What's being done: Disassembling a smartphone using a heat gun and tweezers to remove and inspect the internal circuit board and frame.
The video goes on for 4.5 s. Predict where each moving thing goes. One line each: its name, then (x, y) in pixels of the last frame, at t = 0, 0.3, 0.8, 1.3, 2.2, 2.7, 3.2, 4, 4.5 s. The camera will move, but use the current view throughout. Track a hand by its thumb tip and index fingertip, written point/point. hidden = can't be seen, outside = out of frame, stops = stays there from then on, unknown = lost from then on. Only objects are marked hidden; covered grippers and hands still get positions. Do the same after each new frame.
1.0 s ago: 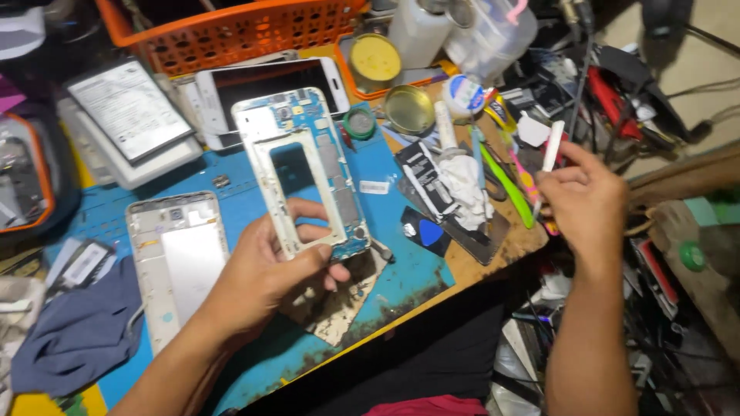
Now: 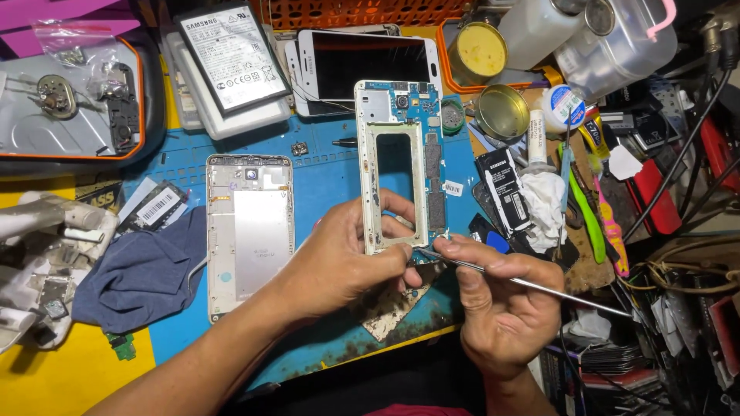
thin metal pry tool: (526, 283) (522, 290) (522, 286) (514, 287) (531, 293) (525, 297) (523, 309) (518, 314) (515, 316)
right hand: (467, 269)/(499, 268) (463, 273)/(491, 271) (464, 272)/(490, 268) (455, 271)/(483, 268) (475, 275)/(508, 275) (469, 279)/(500, 279) (470, 283)/(500, 291) (466, 286)/(494, 294) (464, 287)/(493, 296)

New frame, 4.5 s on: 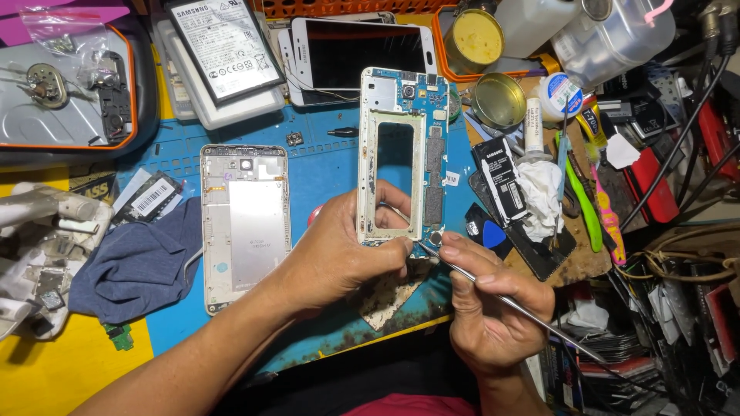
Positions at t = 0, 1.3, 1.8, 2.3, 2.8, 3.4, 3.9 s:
thin metal pry tool: (510, 302) (507, 302) (512, 299) (511, 300) (507, 301) (591, 318) (474, 273)
left hand: (405, 249)/(418, 225) (406, 244)/(413, 222) (406, 244)/(414, 225) (407, 243)/(408, 239) (407, 244)/(402, 250) (421, 244)/(419, 222) (409, 220)/(414, 213)
right hand: (459, 275)/(487, 282) (450, 273)/(471, 282) (459, 271)/(487, 276) (458, 272)/(488, 283) (454, 272)/(481, 282) (544, 304)/(561, 285) (435, 255)/(442, 240)

